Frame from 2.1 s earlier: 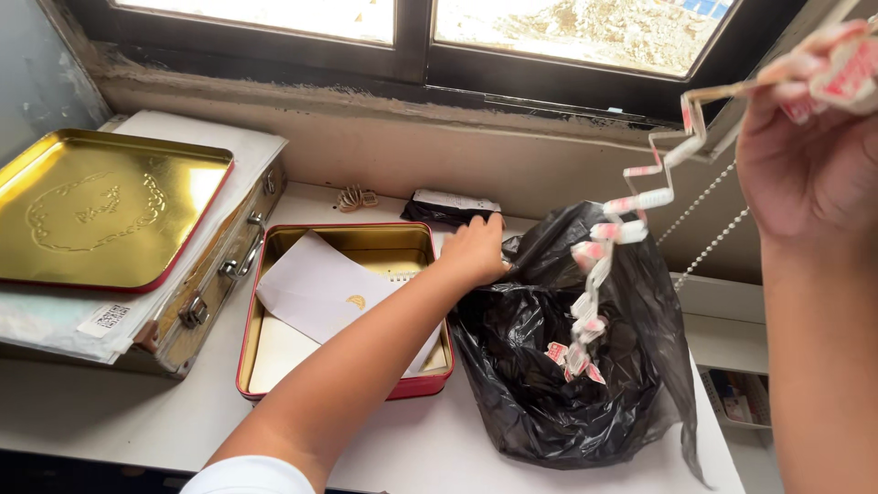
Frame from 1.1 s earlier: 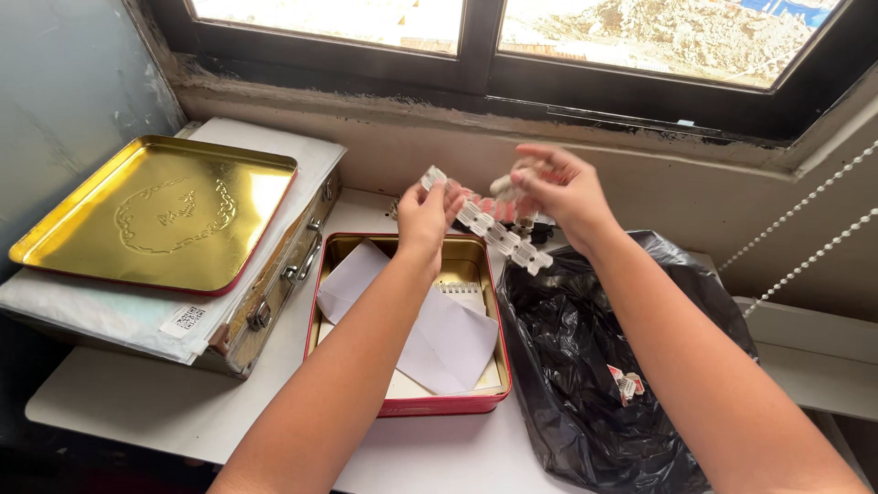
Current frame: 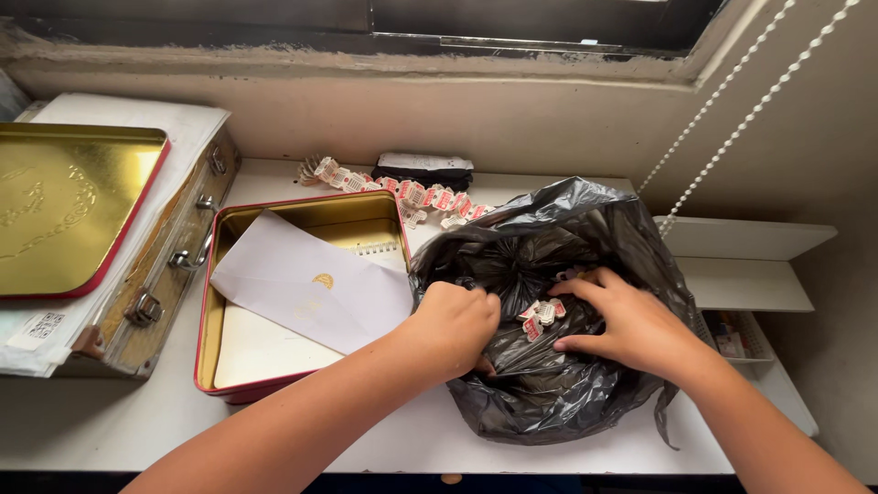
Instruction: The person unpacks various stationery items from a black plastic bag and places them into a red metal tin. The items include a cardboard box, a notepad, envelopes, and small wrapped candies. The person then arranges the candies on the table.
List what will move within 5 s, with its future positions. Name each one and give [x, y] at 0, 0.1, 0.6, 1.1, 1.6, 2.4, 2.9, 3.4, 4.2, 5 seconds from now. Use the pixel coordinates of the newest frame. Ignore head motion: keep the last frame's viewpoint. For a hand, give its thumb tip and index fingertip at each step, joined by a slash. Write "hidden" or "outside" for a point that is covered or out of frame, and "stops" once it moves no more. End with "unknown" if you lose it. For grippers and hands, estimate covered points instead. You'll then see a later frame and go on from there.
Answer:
black plastic bag: [556, 316] [552, 316] [547, 314] [570, 344] [566, 354] [563, 341] [556, 336] [550, 336] [526, 330] [526, 330]
short strip of red and white tickets: [540, 317] [540, 317] [551, 306] [434, 165] [426, 181] stops
small red and white ticket piece: hidden hidden hidden [567, 364] [560, 324] [548, 248] hidden hidden hidden hidden
purple flower hair clip: hidden hidden hidden [606, 337] hidden hidden hidden [586, 318] [535, 202] [511, 211]
left hand: [489, 382]/[472, 320] [482, 385]/[467, 312] [479, 370]/[478, 280] [499, 387]/[540, 319] [489, 282]/[502, 251] [509, 311]/[501, 282] [535, 322]/[511, 261] [488, 387]/[512, 264] [527, 220]/[512, 247] [503, 204]/[495, 204]
right hand: [552, 348]/[550, 289] [546, 348]/[537, 287] [551, 320]/[540, 307] [441, 187]/[438, 145] [540, 357]/[538, 328] [547, 260]/[544, 247] [521, 308]/[525, 311] [578, 340]/[582, 314] [554, 199]/[563, 185] [543, 209]/[530, 188]

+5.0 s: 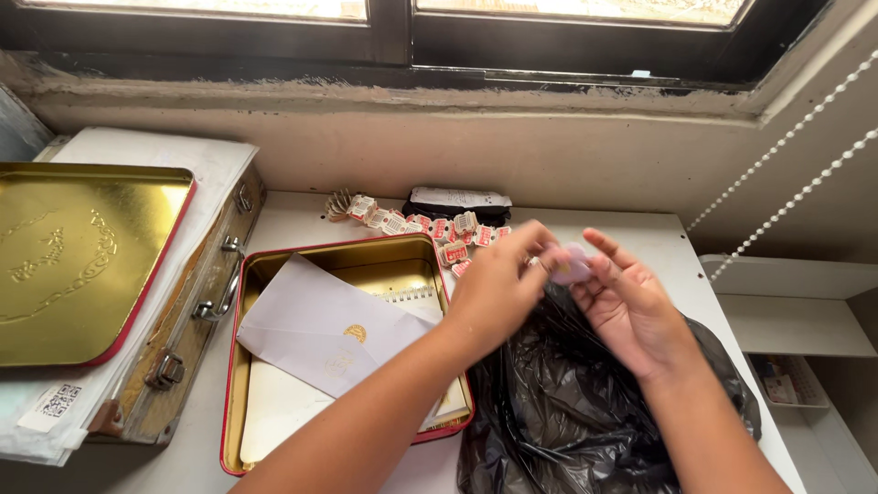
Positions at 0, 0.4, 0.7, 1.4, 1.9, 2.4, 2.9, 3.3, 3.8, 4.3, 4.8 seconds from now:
black plastic bag: [597, 405] [596, 405] [631, 384] [590, 361] [615, 309] [552, 261] [528, 265] [547, 277] [549, 289] [521, 297] [596, 241]
purple flower hair clip: [571, 263] [492, 239] [472, 265] stops
left hand: [563, 256]/[550, 253] [496, 234]/[475, 228] [613, 339]/[594, 247] [533, 257]/[543, 252] [594, 291]/[578, 265] [511, 222]/[530, 216] [487, 204]/[567, 234] [577, 283]/[572, 280] [521, 243]/[556, 262] [513, 243]/[569, 243] [557, 265]/[579, 288]
right hand: [602, 258]/[583, 233] [595, 357]/[588, 297] [715, 258]/[708, 255] [562, 304]/[559, 254] [579, 305]/[582, 289] [554, 293]/[615, 240] [492, 287]/[516, 278] [514, 283]/[540, 251] [527, 268]/[519, 229] [486, 285]/[487, 252] [565, 220]/[563, 243]

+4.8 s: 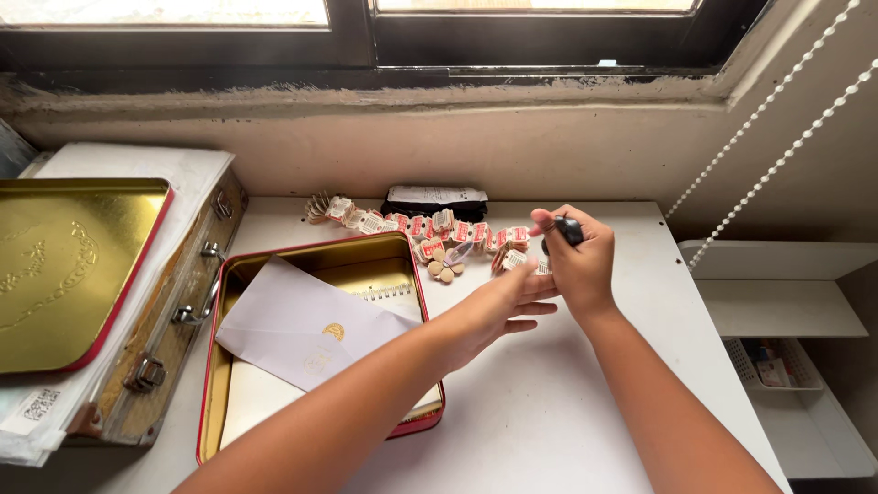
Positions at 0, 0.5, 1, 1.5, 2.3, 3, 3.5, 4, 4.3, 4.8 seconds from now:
black plastic bag: [565, 232] [568, 208] [570, 218] stops
folded stack of red and white tickets: [510, 258] [510, 258] [510, 258] [510, 258] [525, 281] [512, 267] [512, 266] [514, 269] [515, 277] [522, 283]
left hand: [530, 258]/[557, 279] [492, 230]/[520, 231] [486, 289]/[490, 277] [491, 333]/[497, 320] [547, 293]/[531, 255] [530, 281]/[512, 256] [519, 281]/[510, 255] [511, 276]/[503, 253] [516, 285]/[504, 265] [517, 290]/[515, 272]
right hand: [537, 213]/[538, 236] [582, 188]/[563, 203] [546, 259]/[545, 246] [540, 280]/[545, 256] [553, 273]/[539, 253] [553, 269]/[530, 258] [551, 265]/[536, 256] [521, 293]/[522, 268] [531, 299]/[533, 275] [534, 277]/[540, 269]

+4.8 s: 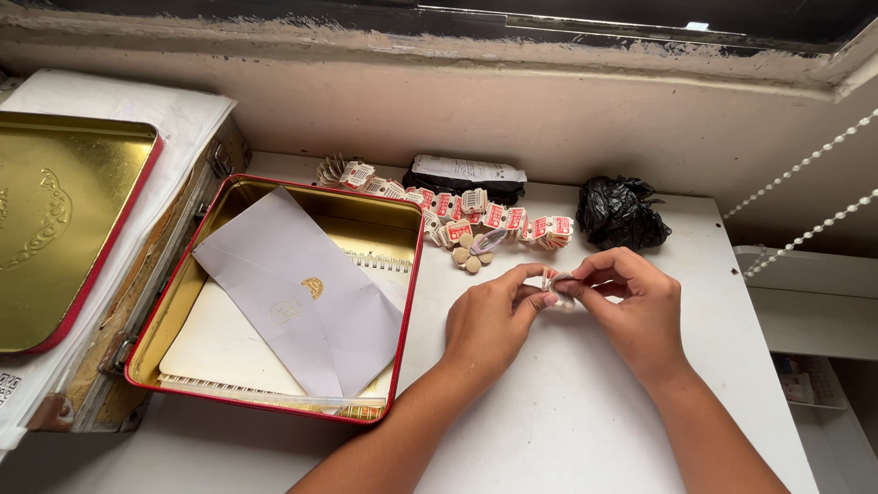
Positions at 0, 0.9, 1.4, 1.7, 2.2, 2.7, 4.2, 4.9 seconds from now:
folded stack of red and white tickets: [556, 288] [553, 268] [544, 262] [553, 267] [562, 279] [559, 294] [506, 249] [475, 253]
left hand: [549, 295]/[546, 271] [555, 282]/[544, 256] [554, 283]/[546, 252] [557, 287]/[552, 261] [567, 298]/[564, 286] [558, 285]/[565, 291] [525, 259]/[519, 240] [492, 257]/[481, 234]
right hand: [569, 280]/[578, 272] [576, 275]/[569, 266] [562, 282]/[551, 276] [557, 290]/[561, 279] [559, 299]/[570, 262] [565, 305]/[556, 264] [540, 306]/[524, 249] [500, 296]/[518, 281]

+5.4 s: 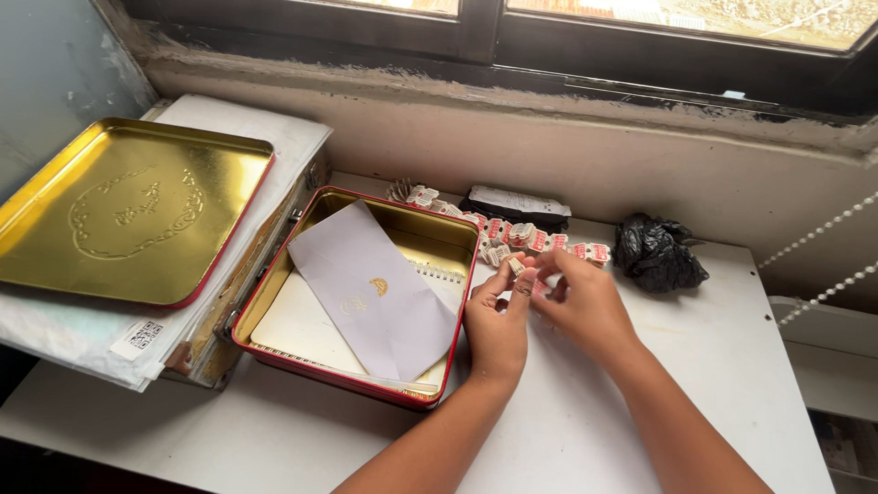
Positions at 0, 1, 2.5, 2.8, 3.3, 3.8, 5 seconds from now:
folded stack of red and white tickets: [517, 265] [567, 278] [577, 291] [577, 301] [586, 309] [534, 274] [536, 270]
purple flower hair clip: [518, 269] [518, 269] [518, 269] [518, 269] [518, 269] [586, 337] [605, 356]
single ticket with barcode: hidden hidden [545, 287] [545, 287] [545, 287] [545, 287] [579, 259]
left hand: [532, 272]/[524, 253] [578, 293]/[576, 275] [575, 296]/[593, 304] [586, 307]/[594, 313] [593, 319]/[600, 326] [549, 284]/[550, 274] [549, 279]/[556, 273]
right hand: [530, 298]/[538, 268] [587, 300]/[583, 284] [580, 316]/[589, 294] [580, 328]/[589, 315] [586, 332]/[608, 329] [576, 353]/[587, 338] [593, 260]/[580, 257]

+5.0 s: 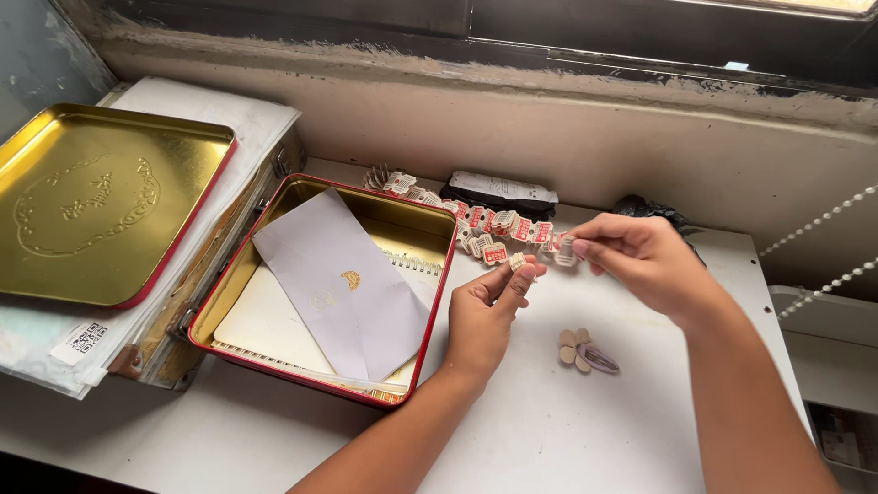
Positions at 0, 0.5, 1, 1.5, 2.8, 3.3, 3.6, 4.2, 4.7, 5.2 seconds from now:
short strip of red and white tickets: [505, 221] [505, 221] [505, 221] [505, 221] [543, 255] [551, 261] [550, 265] [557, 275] [580, 299] [579, 302]
folded stack of red and white tickets: [519, 261] [540, 277] [537, 272] [539, 279] [522, 257] [535, 264] [538, 267] [548, 273] [574, 300] [573, 302]
single ticket with barcode: [565, 248] [552, 276] hidden hidden hidden hidden hidden hidden hidden hidden
left hand: [531, 270]/[541, 263] [550, 279]/[564, 288] [544, 280]/[562, 291] [550, 285]/[563, 290] [529, 261]/[547, 265] [541, 273]/[558, 274] [548, 280]/[558, 271] [554, 285]/[570, 289] [564, 294]/[599, 311] [561, 292]/[595, 311]
right hand: [580, 249]/[567, 246] [556, 279]/[542, 257] [556, 314]/[532, 261] [548, 306]/[530, 264] [553, 268]/[558, 255] [567, 273]/[566, 262] [562, 308]/[562, 279] [567, 299]/[574, 278] [607, 283]/[595, 281] [604, 288]/[572, 278]

